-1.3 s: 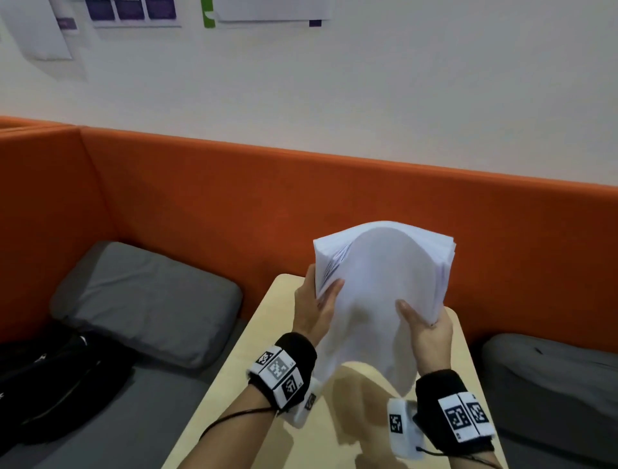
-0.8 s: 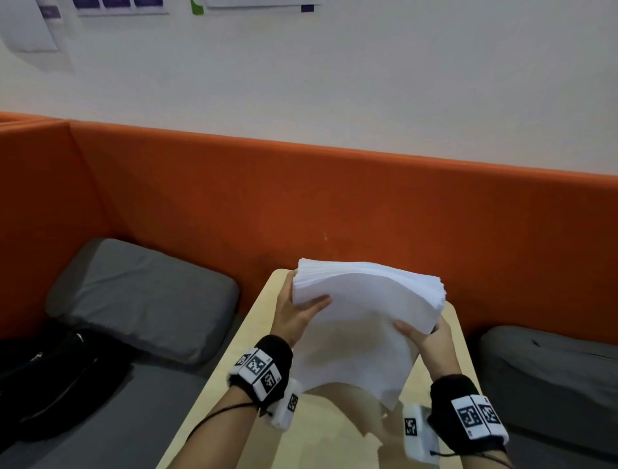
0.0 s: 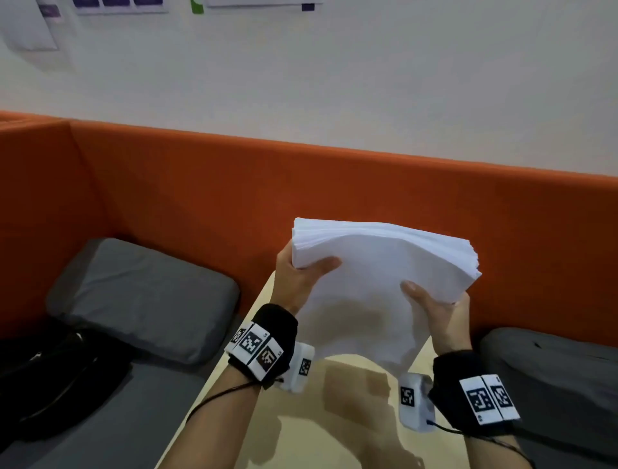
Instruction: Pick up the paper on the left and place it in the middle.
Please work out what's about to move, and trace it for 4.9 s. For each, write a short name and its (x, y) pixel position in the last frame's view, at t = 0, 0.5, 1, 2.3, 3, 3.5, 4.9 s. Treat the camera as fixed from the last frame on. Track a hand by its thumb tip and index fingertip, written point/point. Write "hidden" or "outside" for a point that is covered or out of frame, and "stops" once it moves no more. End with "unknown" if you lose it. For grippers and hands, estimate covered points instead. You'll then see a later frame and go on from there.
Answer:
stack of white paper: (375, 290) (355, 323) (351, 328) (370, 315) (360, 325) (358, 342) (347, 331)
left hand: (340, 263)/(325, 240) (330, 293)/(313, 269) (325, 293)/(316, 274) (309, 313)/(302, 291) (297, 319)/(292, 298) (295, 321)/(294, 295) (315, 321)/(304, 306)
right hand: (401, 289)/(415, 275) (381, 318)/(391, 296) (344, 286)/(359, 235) (417, 325)/(424, 312) (405, 329)/(415, 312) (402, 347)/(415, 336) (373, 332)/(384, 320)

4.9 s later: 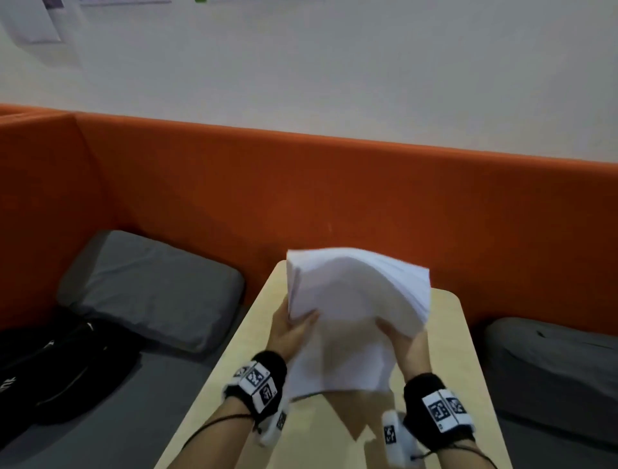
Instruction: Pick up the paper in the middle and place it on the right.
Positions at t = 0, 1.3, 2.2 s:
stack of white paper: (351, 319) (365, 278) (353, 310)
left hand: (320, 309)/(309, 294) (328, 293)/(321, 279) (318, 323)/(307, 299)
right hand: (377, 319)/(388, 308) (382, 309)/(391, 298) (379, 334)/(391, 325)

